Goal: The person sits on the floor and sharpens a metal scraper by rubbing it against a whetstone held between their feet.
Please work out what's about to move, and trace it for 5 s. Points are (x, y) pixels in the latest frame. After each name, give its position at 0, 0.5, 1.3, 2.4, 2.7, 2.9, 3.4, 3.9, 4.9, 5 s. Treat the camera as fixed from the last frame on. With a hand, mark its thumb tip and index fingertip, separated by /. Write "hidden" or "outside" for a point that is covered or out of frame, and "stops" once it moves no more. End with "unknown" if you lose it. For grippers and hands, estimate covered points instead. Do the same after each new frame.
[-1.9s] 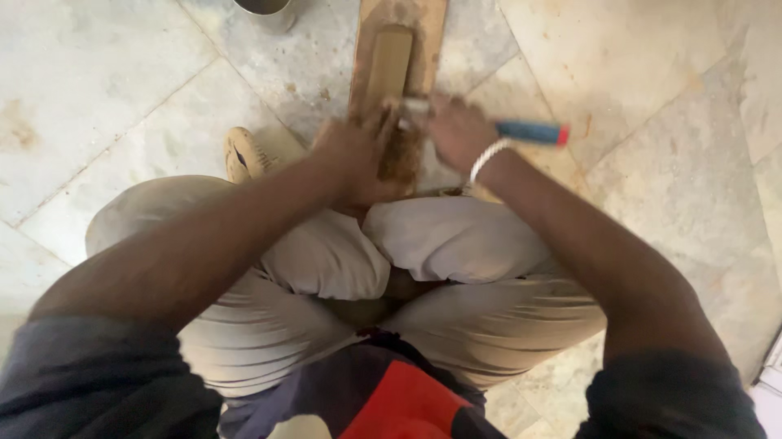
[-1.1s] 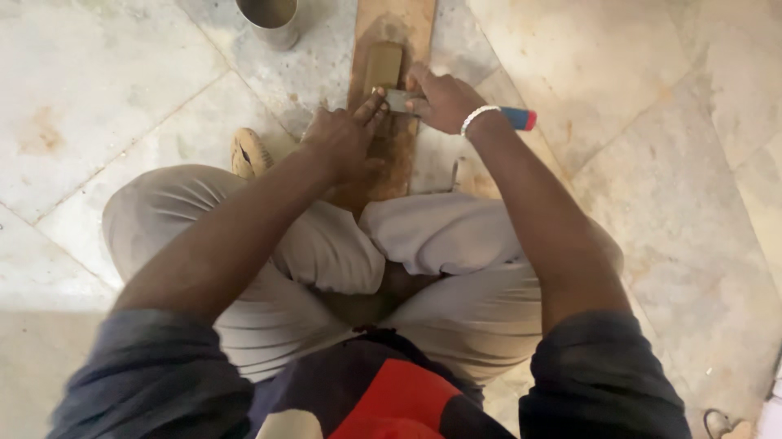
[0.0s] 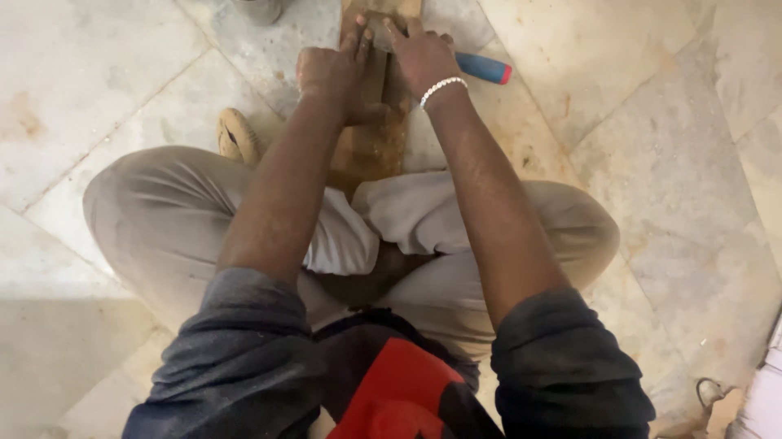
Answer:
metal scraper with blue and red handle: (463, 62) (457, 104) (462, 71) (470, 81) (465, 109) (462, 92) (464, 61) (466, 128) (484, 139) (480, 131)
left hand: (385, 123)/(364, 30) (373, 168)/(356, 83) (386, 135)/(359, 46) (376, 131)/(369, 53) (374, 159)/(364, 87) (373, 136)/(366, 65) (372, 103)/(367, 33) (374, 172)/(368, 104) (386, 168)/(379, 105) (385, 170)/(377, 106)
right hand: (411, 57)/(387, 20) (403, 102)/(384, 77) (407, 64)/(398, 58) (414, 73)/(396, 62) (407, 99)/(390, 89) (408, 83)/(388, 66) (414, 54)/(409, 52) (413, 120)/(398, 108) (430, 127)/(418, 118) (427, 123)/(417, 119)

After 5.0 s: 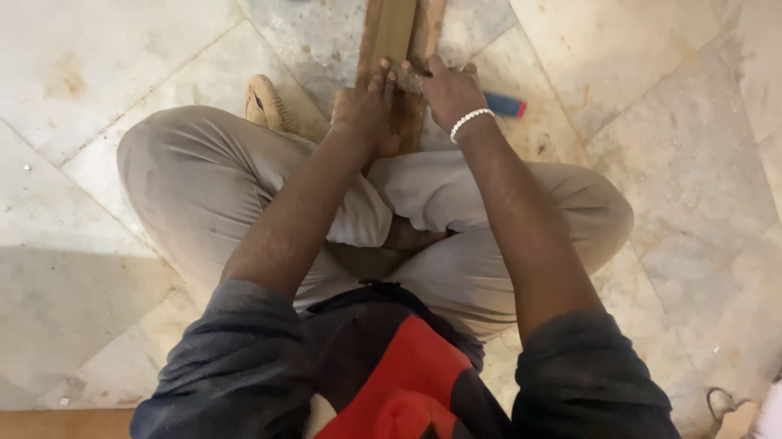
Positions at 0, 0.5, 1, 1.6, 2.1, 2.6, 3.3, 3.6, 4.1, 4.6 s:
metal scraper with blue and red handle: (489, 101) (487, 34) (475, 99) (481, 34) (485, 101) (484, 99) (495, 48) (477, 77) (485, 74) (486, 56)
left hand: (394, 136)/(388, 73) (401, 101)/(388, 20) (389, 149)/(376, 77) (386, 83)/(385, 9) (384, 138)/(381, 66) (394, 129)/(381, 62) (401, 90)/(396, 18) (398, 109)/(384, 38) (401, 115)/(390, 44) (394, 104)/(388, 25)
right hand: (437, 93)/(427, 90) (436, 34)/(424, 26) (419, 91)/(398, 72) (430, 35)/(419, 27) (424, 88)/(405, 72) (396, 89)/(390, 55) (409, 50)/(416, 27) (397, 69)/(406, 52) (401, 72)/(398, 43) (403, 57)/(406, 29)

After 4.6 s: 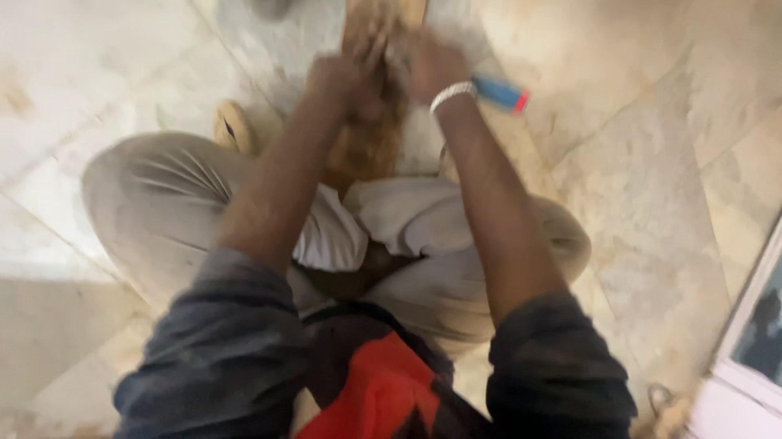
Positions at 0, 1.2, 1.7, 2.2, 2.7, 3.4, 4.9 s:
metal scraper with blue and red handle: (479, 85) (458, 120) (462, 52) (466, 131) (471, 128) (476, 87) (466, 49)
left hand: (385, 131)/(379, 51) (369, 171)/(368, 90) (391, 86)/(375, 16) (374, 174)/(367, 109) (382, 159)/(376, 93) (385, 126)/(381, 45) (369, 79)/(371, 24)
right hand: (394, 82)/(397, 53) (393, 112)/(385, 92) (403, 33)/(385, 15) (402, 128)/(383, 109) (389, 117)/(385, 88) (399, 74)/(393, 48) (411, 55)/(391, 18)

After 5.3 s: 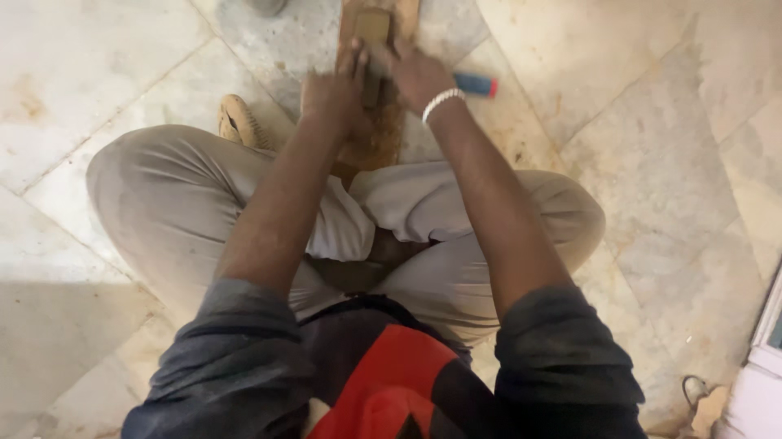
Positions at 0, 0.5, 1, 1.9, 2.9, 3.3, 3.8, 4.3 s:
metal scraper with blue and red handle: (459, 80) (483, 129) (474, 81) (479, 122) (462, 65) (467, 39) (475, 90) (462, 61)
left hand: (364, 128)/(363, 53) (371, 162)/(369, 97) (385, 133)/(380, 57) (370, 160)/(376, 93) (388, 131)/(371, 58) (399, 100)/(383, 28) (386, 130)/(369, 54) (382, 104)/(368, 26)
right hand: (405, 76)/(384, 48) (393, 108)/(385, 81) (397, 83)/(387, 47) (388, 113)/(390, 79) (395, 82)/(382, 60) (415, 51)/(387, 29) (412, 76)/(386, 62) (411, 71)/(381, 31)

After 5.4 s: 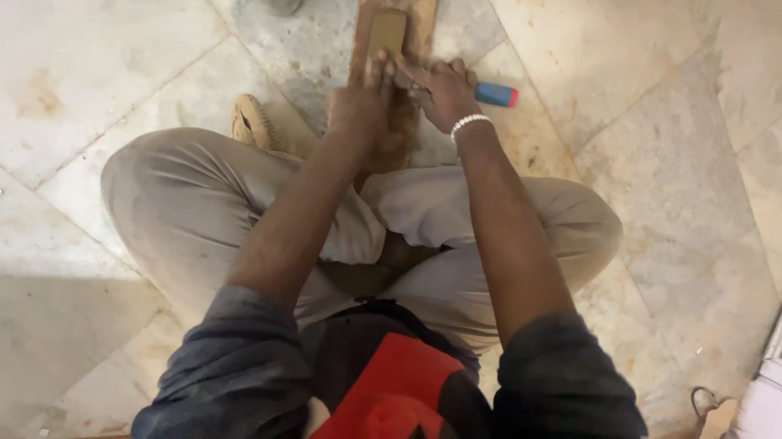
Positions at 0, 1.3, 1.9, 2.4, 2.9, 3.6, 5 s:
metal scraper with blue and red handle: (479, 91) (502, 130) (500, 89) (485, 128) (420, 152) (413, 151) (431, 167)
left hand: (399, 123)/(386, 57) (393, 148)/(381, 79) (395, 143)/(376, 73) (381, 150)/(377, 124) (380, 80)/(369, 65) (367, 53)/(360, 65) (401, 81)/(397, 89)
right hand: (413, 97)/(397, 62) (413, 96)/(415, 92) (406, 92)/(416, 75) (400, 143)/(393, 113) (400, 105)/(392, 116) (393, 107)/(383, 117) (424, 127)/(410, 129)

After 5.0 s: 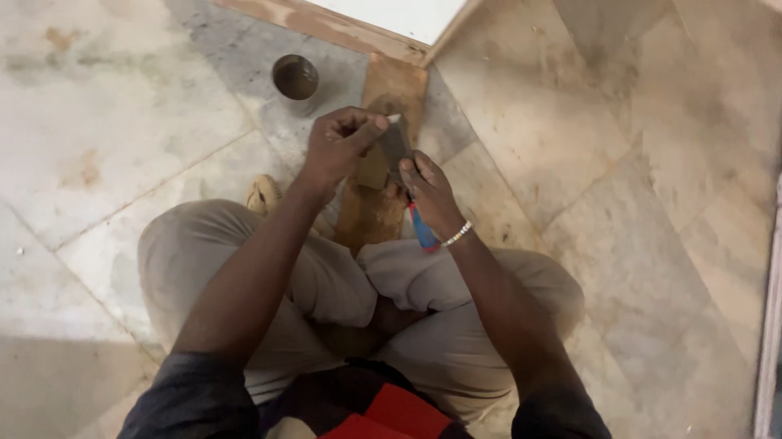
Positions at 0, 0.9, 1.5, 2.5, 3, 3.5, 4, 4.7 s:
metal scraper with blue and red handle: (408, 193) (413, 205) (412, 212) (413, 206) (414, 197) stops
left hand: (383, 123)/(380, 130) (400, 154)/(400, 130) (415, 154)/(423, 120) (414, 157)/(412, 128) (418, 154)/(423, 133) (415, 150)/(416, 132) (418, 141)/(406, 146) (399, 139)/(404, 137)
right hand: (402, 160)/(391, 164) (413, 171)/(400, 172) (421, 178)/(404, 179) (421, 180)/(404, 180) (421, 184)/(405, 180) (422, 186)/(406, 186) (409, 190)/(397, 186) (421, 182)/(407, 182)

